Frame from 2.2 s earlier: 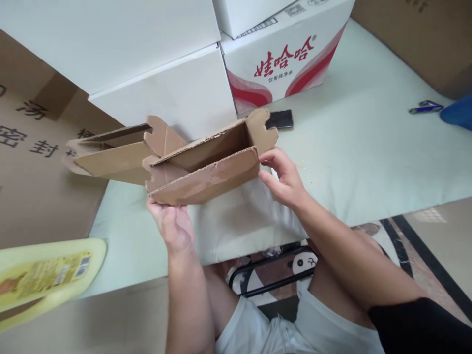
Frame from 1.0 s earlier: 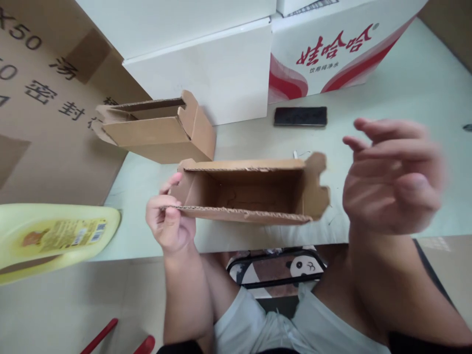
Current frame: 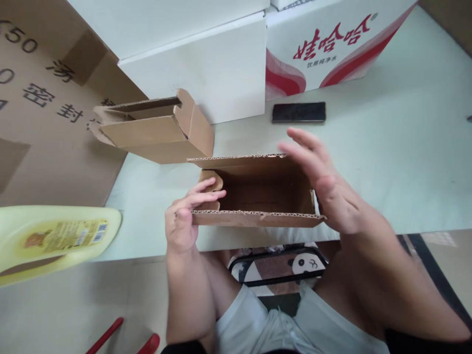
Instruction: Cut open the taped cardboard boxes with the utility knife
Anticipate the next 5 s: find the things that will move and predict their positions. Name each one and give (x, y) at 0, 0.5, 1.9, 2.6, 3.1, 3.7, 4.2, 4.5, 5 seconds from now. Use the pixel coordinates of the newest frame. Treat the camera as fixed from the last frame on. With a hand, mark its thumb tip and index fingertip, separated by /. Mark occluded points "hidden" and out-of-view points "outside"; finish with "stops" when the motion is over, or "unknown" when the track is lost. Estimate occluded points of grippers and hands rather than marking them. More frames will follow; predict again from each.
small brown taped cardboard box: (257, 192) (255, 192) (230, 155) (245, 153) (258, 177) (253, 185) (252, 184) (263, 182) (265, 181)
white utility knife: (293, 152) (293, 152) (293, 152) hidden hidden hidden (305, 150) (373, 132) (310, 194)
left hand: (177, 211)/(217, 199) (180, 212)/(215, 219) (194, 183)/(215, 179) (264, 207)/(260, 200) (212, 343)/(231, 299) (204, 197)/(206, 178) (205, 195)/(206, 178) (218, 196)/(219, 177) (235, 198)/(229, 175)
right hand: (312, 183)/(274, 150) (275, 184)/(286, 135) (284, 210)/(263, 160) (313, 163)/(312, 126) (300, 161)/(299, 150) (289, 176)/(292, 177) (308, 156)/(308, 140) (366, 143)/(375, 108) (284, 202)/(290, 194)

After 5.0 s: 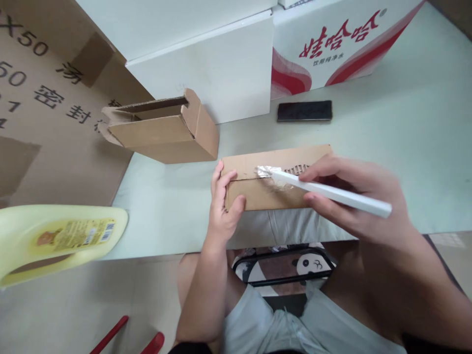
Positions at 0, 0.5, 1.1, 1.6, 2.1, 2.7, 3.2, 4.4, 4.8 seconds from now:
small brown taped cardboard box: (273, 180) (276, 179) (276, 179) (276, 179) (276, 179) (277, 178) (281, 178) stops
white utility knife: (324, 192) (343, 187) (338, 194) (348, 196) (335, 196) (345, 192) (409, 131) (313, 139) (325, 130)
right hand: (296, 200)/(302, 193) (317, 185)/(322, 189) (312, 193)/(318, 195) (324, 192)/(333, 199) (312, 194)/(320, 201) (318, 188)/(329, 194) outside/(426, 135) (321, 158)/(308, 145) (317, 157)/(308, 145)

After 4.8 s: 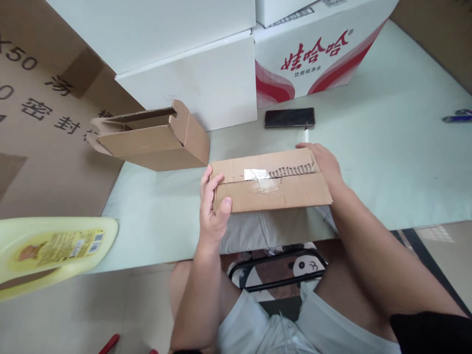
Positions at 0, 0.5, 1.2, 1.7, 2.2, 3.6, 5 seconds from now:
white utility knife: (307, 136) (296, 139) stops
left hand: (230, 198)/(223, 177) (229, 198)/(222, 175) (228, 196)/(224, 177) (229, 196)/(224, 178) (229, 196)/(224, 178) (226, 196)/(212, 169) (227, 196)/(208, 171)
right hand: (302, 161)/(293, 150) (303, 153)/(297, 151) (303, 145)/(299, 158) (303, 147)/(300, 159) (306, 145)/(303, 154) (309, 174)/(296, 158) (312, 171)/(306, 156)

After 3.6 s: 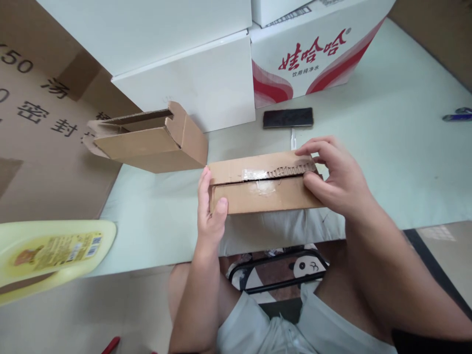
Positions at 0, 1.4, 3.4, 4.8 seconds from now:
small brown taped cardboard box: (265, 183) (263, 182) (260, 192) (255, 182)
left hand: (224, 199)/(209, 172) (225, 198)/(205, 174) (190, 240)/(206, 214) (187, 222)/(190, 212)
right hand: (307, 175)/(294, 160) (310, 173)/(304, 157) (339, 176)/(308, 190) (331, 181)/(292, 172)

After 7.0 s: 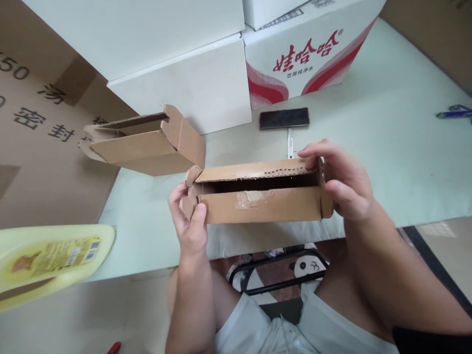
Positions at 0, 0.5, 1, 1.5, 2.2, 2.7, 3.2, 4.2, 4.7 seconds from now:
left hand: (203, 206)/(184, 186) (206, 204)/(191, 184) (206, 203)/(192, 183) (206, 203)/(193, 183) (207, 203)/(201, 186) (207, 203)/(196, 184) (211, 198)/(202, 182) (223, 206)/(219, 185) (201, 201)/(201, 182)
right hand: (322, 187)/(297, 161) (313, 178)/(305, 146) (308, 176)/(305, 148) (305, 175)/(296, 155) (307, 172)/(293, 157) (319, 179)/(294, 165) (288, 186)/(281, 168) (284, 181)/(278, 170) (297, 173)/(282, 148)

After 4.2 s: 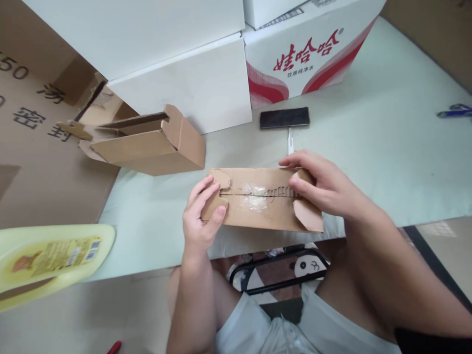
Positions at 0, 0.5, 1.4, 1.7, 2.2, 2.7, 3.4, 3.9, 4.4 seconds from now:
small brown taped cardboard box: (260, 199) (250, 192) (251, 194) (251, 194) (251, 195) (250, 195) (244, 198) (230, 194) (224, 197)
left hand: (223, 206)/(219, 185) (201, 201)/(201, 181) (207, 208)/(202, 184) (206, 206)/(201, 183) (202, 206)/(199, 185) (204, 206)/(200, 185) (163, 199)/(164, 207) (208, 204)/(189, 187) (199, 213)/(177, 197)
right hand: (283, 181)/(278, 169) (297, 173)/(282, 147) (285, 206)/(276, 157) (286, 204)/(276, 155) (288, 200)/(279, 153) (287, 199)/(278, 154) (288, 203)/(297, 176) (285, 234)/(285, 225) (284, 225)/(266, 224)

